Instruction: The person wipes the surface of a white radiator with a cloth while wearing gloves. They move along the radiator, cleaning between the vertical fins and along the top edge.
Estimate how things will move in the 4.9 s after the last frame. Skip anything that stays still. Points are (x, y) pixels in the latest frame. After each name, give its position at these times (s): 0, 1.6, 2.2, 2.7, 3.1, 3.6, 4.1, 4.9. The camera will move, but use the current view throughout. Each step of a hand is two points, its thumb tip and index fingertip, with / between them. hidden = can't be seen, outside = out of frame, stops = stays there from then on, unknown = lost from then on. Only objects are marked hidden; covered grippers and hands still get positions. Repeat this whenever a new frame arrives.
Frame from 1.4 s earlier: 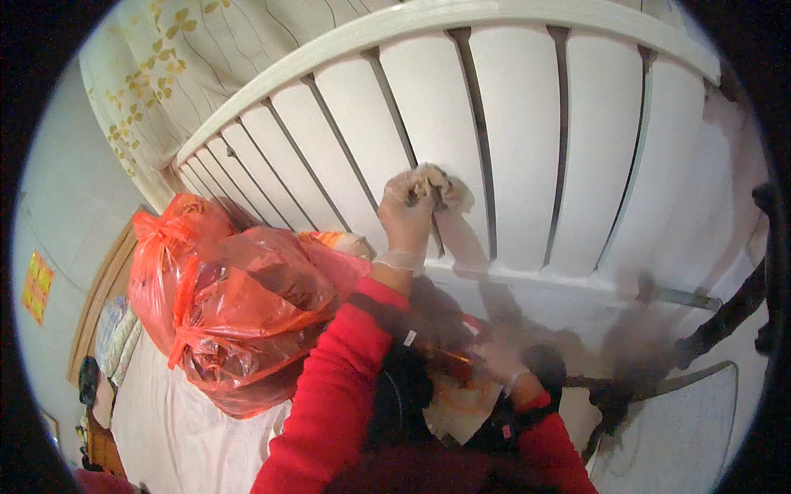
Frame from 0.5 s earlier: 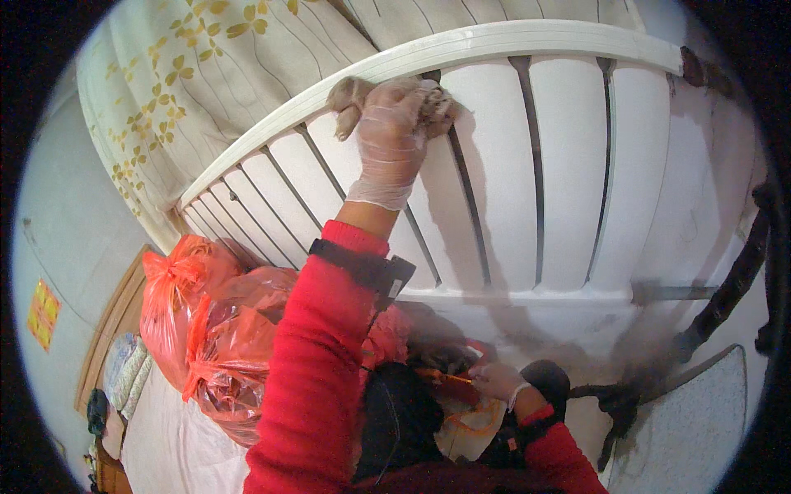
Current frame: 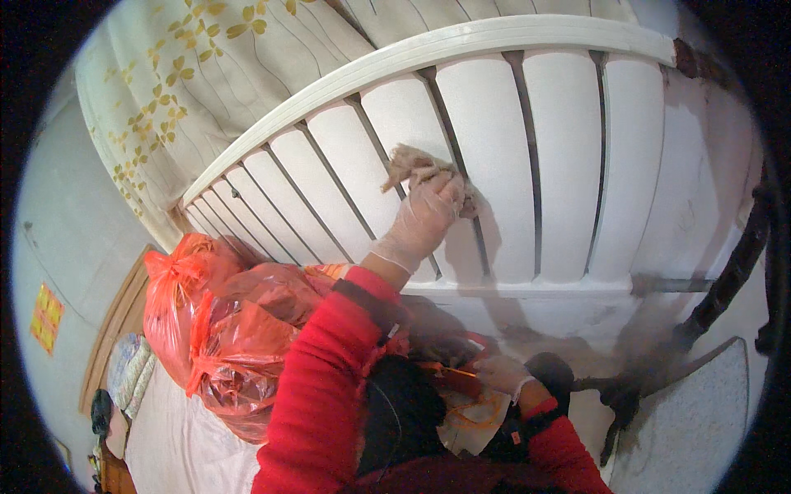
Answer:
gray-beige cleaning cloth: (424, 173) (312, 130) (288, 140) (303, 142) (322, 124) (333, 135) (351, 122) (342, 132)
left hand: (452, 205)/(458, 186) (318, 130)/(306, 125) (290, 147)/(272, 137) (307, 148)/(289, 140) (326, 132)/(311, 120) (328, 140)/(315, 118) (345, 136)/(344, 106) (360, 142)/(365, 116)

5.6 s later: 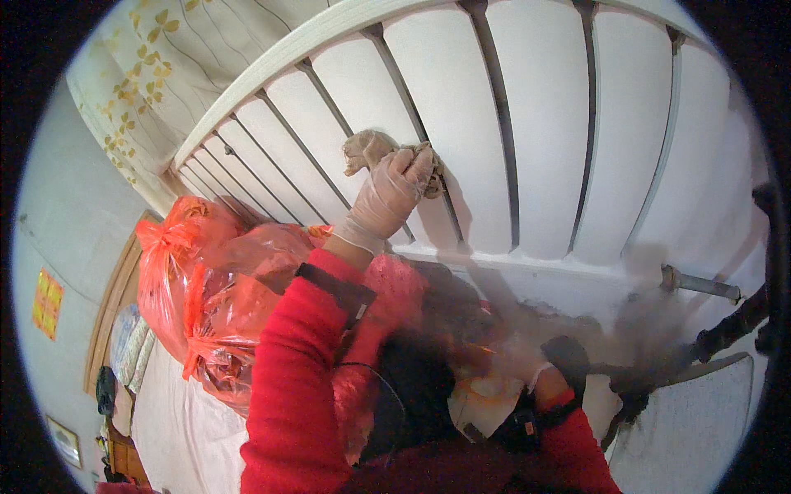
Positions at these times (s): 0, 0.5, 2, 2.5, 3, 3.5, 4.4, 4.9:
gray-beige cleaning cloth: (386, 158) (415, 220) (334, 74) (352, 107) (392, 181) (385, 227) (326, 120) (367, 139)
left hand: (420, 178)/(429, 155) (446, 234)/(454, 215) (331, 85)/(315, 61) (350, 125)/(335, 96) (388, 190)/(380, 168) (366, 216)/(375, 208) (324, 119)/(315, 105) (362, 144)/(350, 131)

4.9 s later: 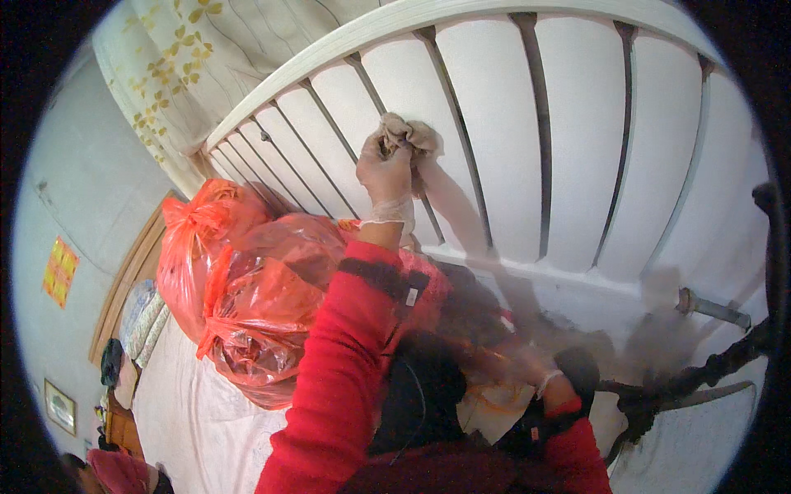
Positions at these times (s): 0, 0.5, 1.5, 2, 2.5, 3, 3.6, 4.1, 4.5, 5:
gray-beige cleaning cloth: (407, 138) (442, 225) (472, 252) (414, 107) (396, 91) (329, 102) (323, 93) (365, 159) (394, 207) (361, 125)
left hand: (402, 142)/(390, 129) (442, 228)/(434, 213) (469, 251)/(462, 250) (426, 126)/(409, 105) (396, 108)/(390, 85) (340, 113)/(331, 98) (324, 100)/(315, 85) (366, 167)/(358, 151) (390, 211)/(387, 200) (356, 137)/(348, 131)

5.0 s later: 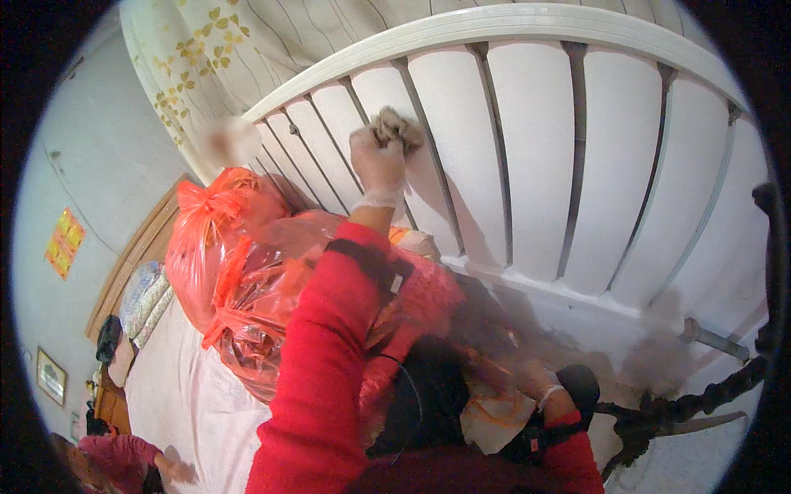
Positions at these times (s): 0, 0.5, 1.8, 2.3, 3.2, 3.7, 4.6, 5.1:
gray-beige cleaning cloth: (394, 130) (390, 98) (432, 243) (439, 188) (399, 27) (575, 13) (384, 28) (586, 20)
left hand: (388, 141)/(381, 134) (401, 112)/(407, 81) (452, 265)/(451, 260) (440, 196)/(446, 193) (427, 42)/(432, 15) (591, 40)/(597, 4) (396, 35)/(395, 22) (603, 44)/(594, 13)

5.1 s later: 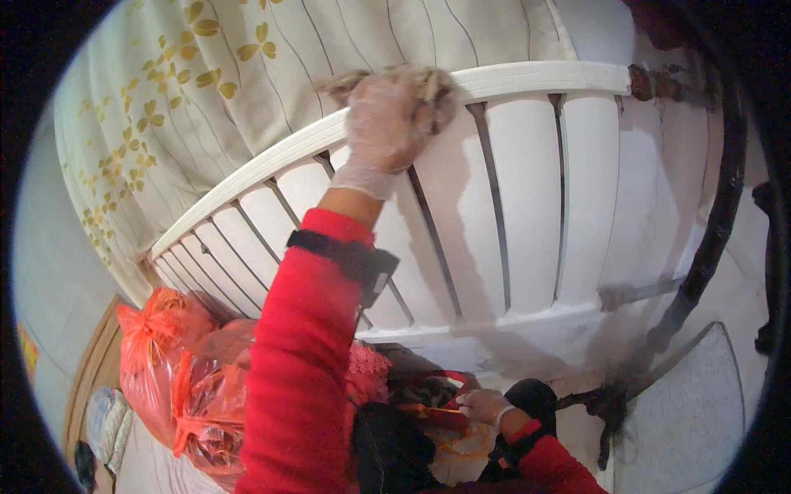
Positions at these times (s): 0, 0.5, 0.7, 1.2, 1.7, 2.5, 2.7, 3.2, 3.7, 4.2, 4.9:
gray-beige cleaning cloth: (408, 91) (387, 93) (327, 124) (230, 169) (264, 155) (487, 69) (531, 62) (574, 67) (562, 69) (455, 87) (443, 120)
left hand: (425, 107)/(414, 81) (422, 119)/(414, 73) (353, 133)/(345, 97) (235, 160)/(233, 159) (283, 159)/(277, 141) (512, 75)/(497, 62) (562, 69)/(543, 57) (610, 74)/(588, 62) (589, 83)/(573, 64) (485, 97)/(493, 61) (483, 129)/(498, 109)
right hand: (459, 409)/(458, 402) (465, 408)/(465, 399) (464, 409)/(466, 400) (467, 413)/(466, 406) (462, 413)/(461, 407) (446, 416)/(445, 410) (441, 415)/(440, 409) (441, 416)/(438, 410) (447, 411)/(443, 403) (452, 412)/(449, 405) (455, 413)/(455, 407)

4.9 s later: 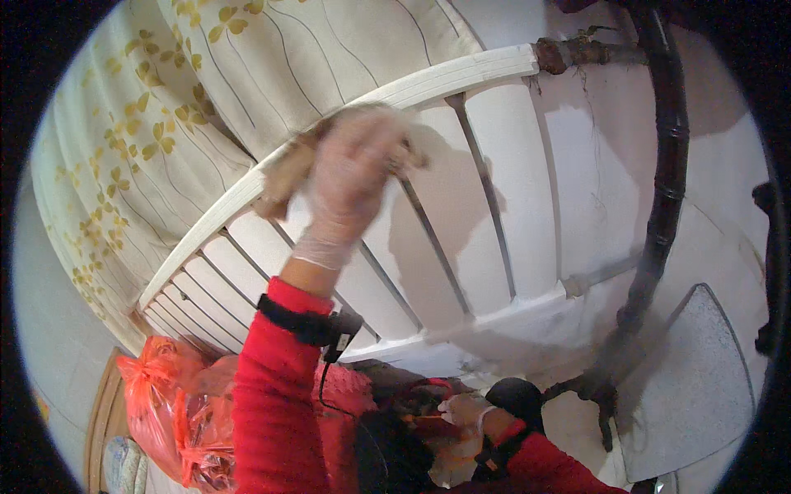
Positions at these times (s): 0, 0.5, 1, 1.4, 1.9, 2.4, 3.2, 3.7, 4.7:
gray-beige cleaning cloth: (340, 154) (404, 155) (334, 197) (332, 243) (422, 318) (408, 320) (300, 200) (253, 192) (231, 233)
left hand: (379, 153)/(391, 129) (453, 165)/(464, 132) (375, 193)/(370, 154) (369, 236)/(370, 206) (428, 318)/(425, 280) (392, 321)/(400, 284) (372, 313)/(348, 289) (367, 317)/(346, 297) (373, 319)/(347, 298)
right hand: (441, 419)/(441, 413) (439, 416)/(436, 406) (454, 403)/(452, 391) (469, 388)/(468, 371) (435, 330)/(426, 302) (413, 337)/(407, 295) (314, 209)/(283, 202) (273, 205)/(248, 204) (248, 244)/(230, 244)

